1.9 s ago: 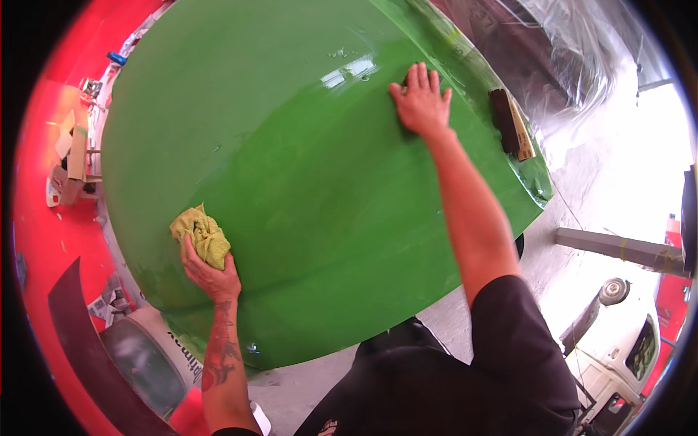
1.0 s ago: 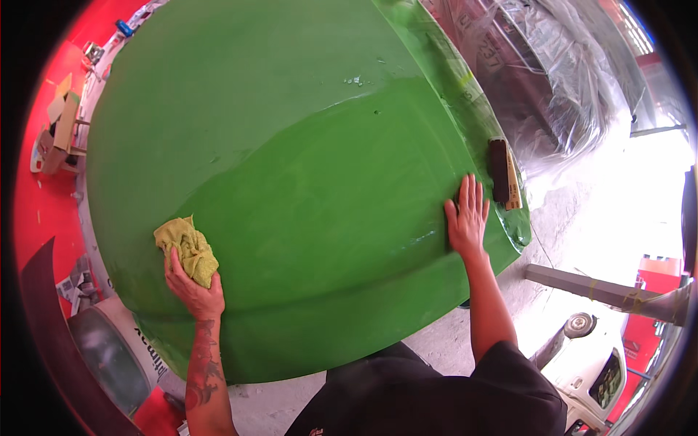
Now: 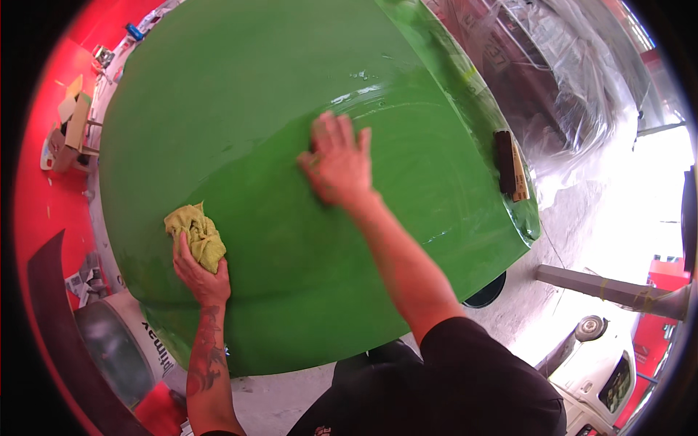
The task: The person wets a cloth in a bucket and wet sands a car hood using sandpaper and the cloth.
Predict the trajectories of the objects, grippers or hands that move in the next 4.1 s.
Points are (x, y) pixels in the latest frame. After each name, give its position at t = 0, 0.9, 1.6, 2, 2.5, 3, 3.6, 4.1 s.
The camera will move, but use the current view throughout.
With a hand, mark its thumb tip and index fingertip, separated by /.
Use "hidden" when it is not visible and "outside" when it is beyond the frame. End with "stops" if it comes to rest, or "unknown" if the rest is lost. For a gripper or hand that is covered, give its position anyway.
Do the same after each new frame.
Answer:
dark sandpaper pad: (323, 158) (397, 137) (439, 133) (364, 208) (332, 245) (338, 254) (420, 237) (450, 228)
left hand: (217, 256)/(181, 233) (216, 254)/(182, 232) (221, 249)/(185, 228) (217, 251)/(180, 231) (215, 249)/(180, 229) (213, 247)/(179, 228) (210, 247)/(175, 228) (203, 247)/(172, 230)
right hand: (305, 163)/(322, 126) (378, 140)/(394, 109) (410, 137)/(434, 115) (351, 218)/(367, 178) (318, 267)/(330, 223) (322, 270)/(341, 230) (392, 248)/(415, 216) (433, 232)/(459, 209)

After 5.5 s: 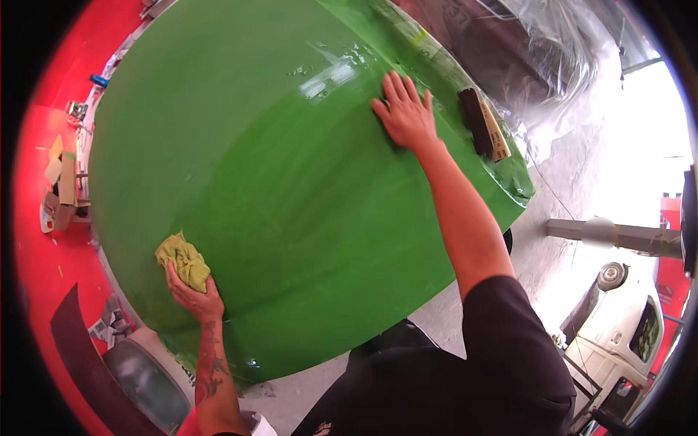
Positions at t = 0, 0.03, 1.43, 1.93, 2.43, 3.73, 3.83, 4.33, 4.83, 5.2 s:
dark sandpaper pad: (395, 108) (405, 120) (275, 179) (279, 186) (290, 179) (392, 100) (399, 96) (378, 135) (355, 181) (337, 216)
right hand: (377, 104)/(394, 78) (385, 117)/(400, 89) (264, 203)/(255, 164) (272, 203)/(270, 163) (272, 196)/(278, 153) (324, 156)/(333, 116) (372, 91)/(391, 69) (355, 127)/(370, 92) (343, 169)/(355, 129) (319, 235)/(330, 189)

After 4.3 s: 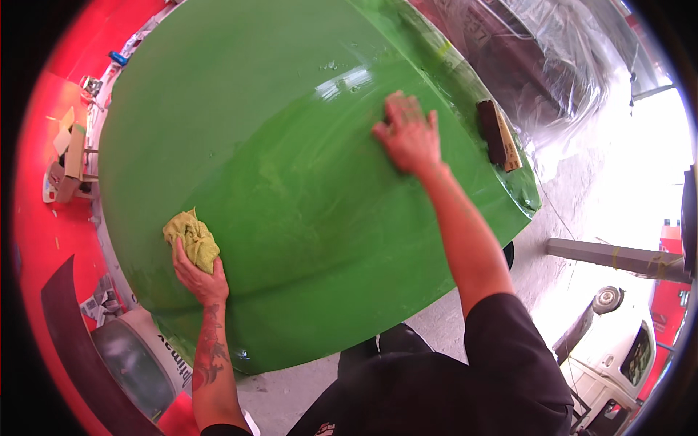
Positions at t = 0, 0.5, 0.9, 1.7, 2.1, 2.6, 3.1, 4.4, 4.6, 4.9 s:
dark sandpaper pad: (397, 137) (371, 178) (351, 211) (459, 180) (382, 236) (430, 223) (424, 126) (402, 90) (409, 122) (441, 158)
right hand: (375, 127)/(392, 97) (361, 166)/(375, 129) (331, 227)/(346, 184) (437, 171)/(462, 149) (357, 253)/(375, 215) (406, 229)/(430, 200) (410, 125)/(431, 104) (382, 87)/(399, 65) (383, 126)/(399, 96) (424, 164)/(435, 129)

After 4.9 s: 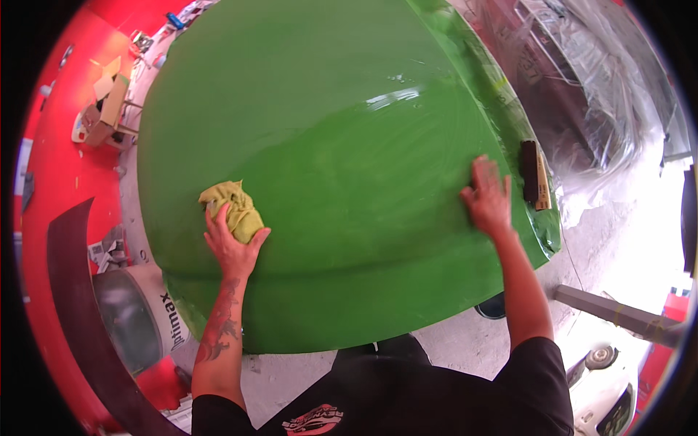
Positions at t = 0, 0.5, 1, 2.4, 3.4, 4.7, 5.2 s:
yellow cloth: (232, 209) (255, 79) (224, 162) (292, 23) (215, 222) (222, 221) (222, 223)
dark sandpaper pad: (481, 185) (282, 238) (324, 101) (391, 169) (371, 56) (389, 34) (393, 37)
left hand: (264, 230)/(224, 203) (263, 73)/(247, 56) (236, 178)/(219, 155) (302, 24)/(287, 7) (240, 242)/(202, 226) (246, 242)/(208, 226) (249, 244)/(208, 225)
right hand: (464, 187)/(480, 157) (274, 274)/(261, 237) (312, 115)/(317, 86) (365, 193)/(379, 158) (368, 58)/(383, 45) (395, 47)/(395, 38) (402, 45)/(400, 43)

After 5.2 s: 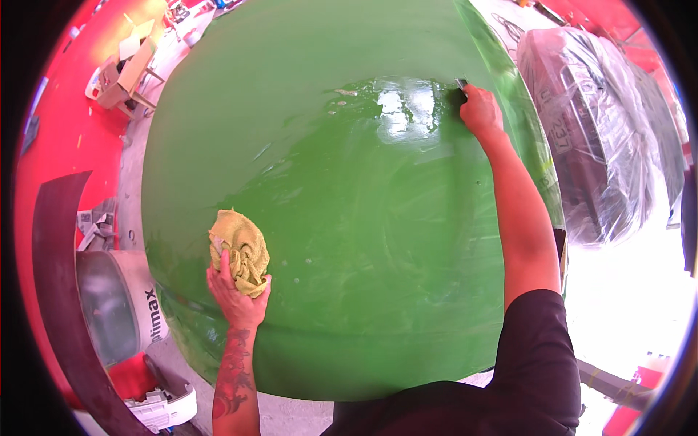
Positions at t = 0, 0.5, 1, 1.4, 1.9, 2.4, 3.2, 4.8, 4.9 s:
yellow cloth: (240, 252) (243, 252) (235, 254) (231, 256) (233, 253) (229, 253) (230, 254) (231, 255) (226, 258)
dark sandpaper pad: (462, 90) (461, 98) (375, 92) (332, 109) (320, 164) (374, 170) (484, 97) (345, 98) (340, 100)
right hand: (469, 103)/(466, 99) (467, 106)/(457, 91) (385, 98)/(370, 85) (356, 110)/(339, 97) (311, 178)/(295, 163) (391, 171)/(376, 149) (488, 108)/(483, 94) (369, 97)/(366, 86) (364, 101)/(356, 88)

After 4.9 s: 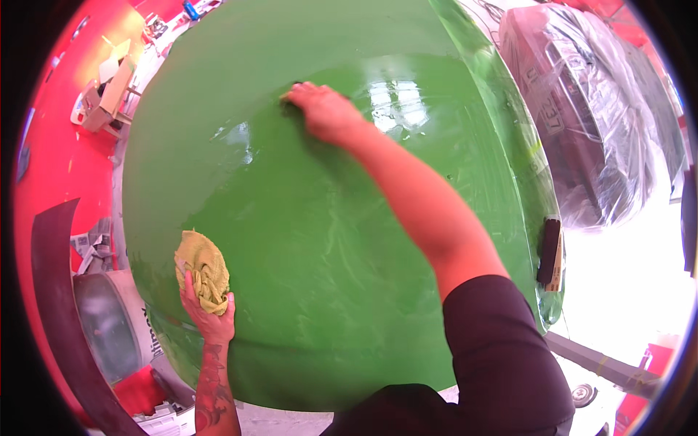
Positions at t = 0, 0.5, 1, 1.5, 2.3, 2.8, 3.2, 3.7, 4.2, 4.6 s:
yellow cloth: (203, 270) (203, 270) (202, 268) (205, 265) (218, 259) (218, 261) (210, 257) (205, 262) stops
dark sandpaper pad: (306, 98) (359, 118) (340, 148) (336, 166) (474, 160) (499, 192) (440, 210) (366, 158) (329, 145) (322, 118)
left hand: (231, 294)/(190, 274) (231, 294)/(190, 274) (228, 290)/(188, 272) (230, 285)/(191, 267) (245, 277)/(203, 256) (247, 271)/(201, 251) (243, 269)/(196, 246) (230, 280)/(190, 262) stops
right hand: (331, 96)/(323, 84) (388, 123)/(375, 103) (370, 150)/(357, 134) (366, 174)/(354, 151) (469, 162)/(466, 145) (496, 168)/(492, 153) (447, 176)/(438, 152) (391, 164)/(374, 142) (361, 148)/(345, 130) (354, 123)/(343, 110)

